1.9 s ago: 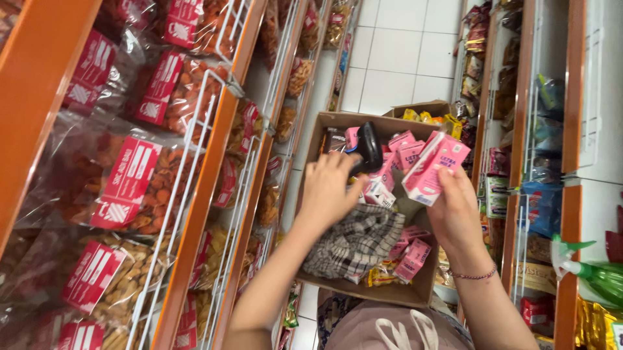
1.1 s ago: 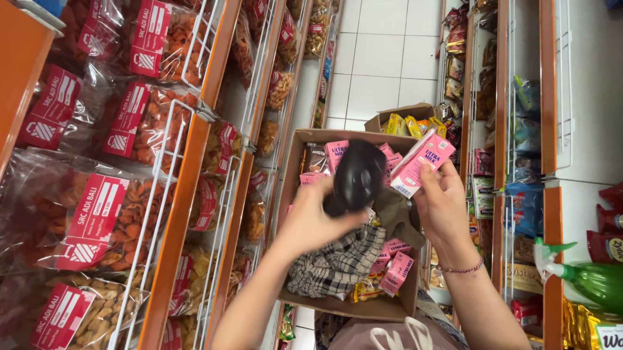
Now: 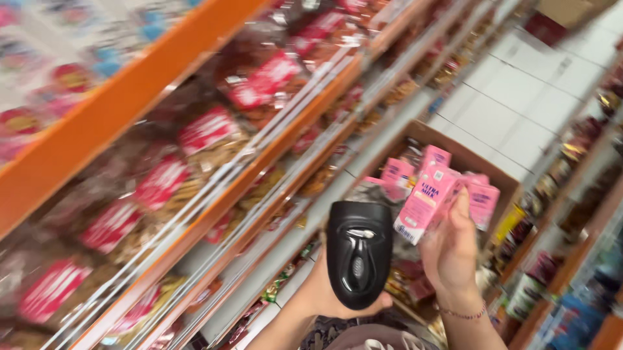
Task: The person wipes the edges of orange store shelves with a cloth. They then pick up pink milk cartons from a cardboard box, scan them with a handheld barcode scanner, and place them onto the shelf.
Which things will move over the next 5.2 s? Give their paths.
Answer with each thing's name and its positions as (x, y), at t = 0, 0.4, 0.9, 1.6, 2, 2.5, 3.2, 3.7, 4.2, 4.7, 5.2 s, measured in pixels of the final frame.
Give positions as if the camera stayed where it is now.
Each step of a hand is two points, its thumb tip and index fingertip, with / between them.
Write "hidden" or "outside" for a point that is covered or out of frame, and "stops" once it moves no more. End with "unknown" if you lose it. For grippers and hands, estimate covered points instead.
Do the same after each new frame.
black handheld barcode scanner: (359, 253) (205, 313) outside outside outside outside outside outside outside (161, 301) (316, 259)
pink Ultra Milk carton: (427, 202) (295, 180) (7, 237) outside outside outside outside outside outside stops
left hand: (385, 303)/(373, 238) outside/(205, 269) outside outside outside outside outside outside outside (168, 349)/(176, 300) (326, 298)/(322, 286)
right hand: (449, 209)/(458, 170) (260, 222)/(286, 166) outside outside outside outside outside outside outside (204, 283)/(201, 254) (374, 257)/(367, 224)

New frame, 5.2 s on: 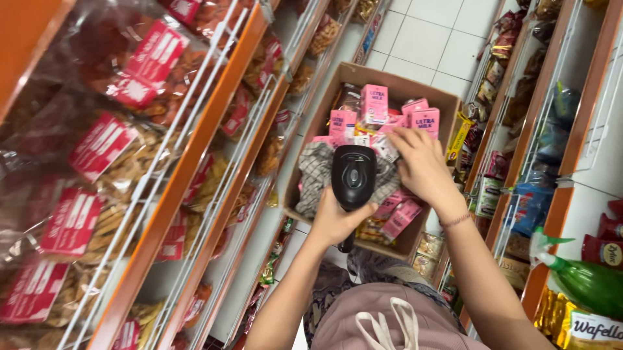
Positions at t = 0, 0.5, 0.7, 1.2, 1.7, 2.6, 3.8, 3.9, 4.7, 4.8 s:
black handheld barcode scanner: (353, 177) (354, 176) (351, 178) (334, 205) (317, 271) outside outside outside outside outside
pink Ultra Milk carton: (356, 142) (394, 152) (409, 145) (388, 187) (343, 173) (163, 263) outside outside outside outside
left hand: (375, 206)/(366, 199) (377, 204)/(366, 195) (374, 207)/(364, 199) (370, 239)/(350, 196) (335, 317)/(326, 274) outside outside outside outside outside
right hand: (401, 163)/(389, 133) (402, 173)/(392, 138) (427, 169)/(426, 131) (406, 205)/(388, 160) (361, 186)/(326, 156) (162, 300)/(128, 256) outside outside outside outside

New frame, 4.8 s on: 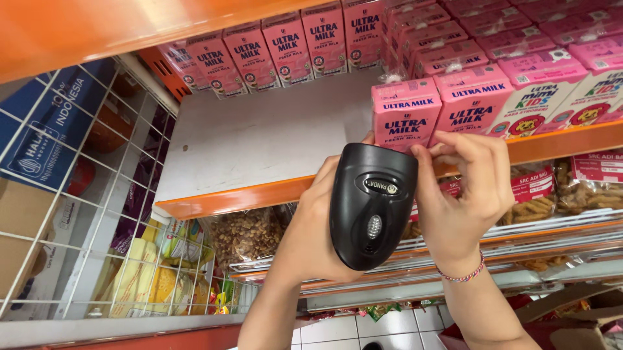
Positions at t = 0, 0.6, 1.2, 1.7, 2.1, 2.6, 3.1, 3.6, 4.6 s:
black handheld barcode scanner: (373, 205) (437, 273) outside outside outside outside outside outside (407, 297)
pink Ultra Milk carton: (405, 116) (402, 102) stops
pink Ultra Milk carton: outside outside outside outside outside outside outside outside (434, 181)
left hand: (378, 255)/(386, 187) (441, 315)/(452, 265) outside outside outside outside outside outside (411, 282)/(391, 224)
right hand: (421, 144)/(442, 136) (477, 228)/(501, 217) outside outside outside outside outside outside (431, 219)/(459, 198)

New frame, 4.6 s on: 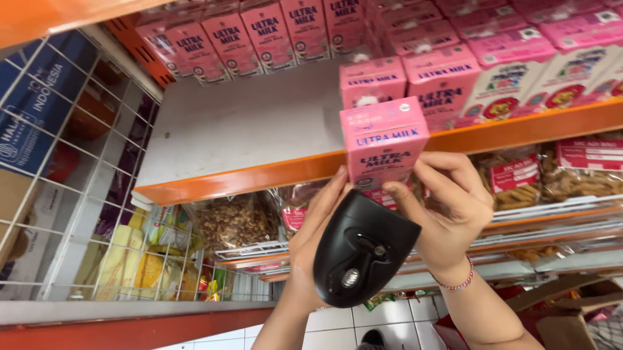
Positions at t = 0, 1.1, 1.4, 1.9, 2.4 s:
black handheld barcode scanner: (363, 249) (360, 220) (363, 215) (367, 208) (366, 200)
pink Ultra Milk carton: (385, 143) (377, 113) (371, 109) (367, 106) (362, 106)
left hand: (369, 238)/(348, 185) (366, 244)/(341, 162) (367, 246)/(340, 161) (368, 246)/(340, 156) (359, 249)/(339, 153)
right hand: (388, 181)/(410, 159) (378, 157)/(410, 137) (378, 154)/(405, 134) (391, 155)/(404, 134) (388, 160)/(396, 134)

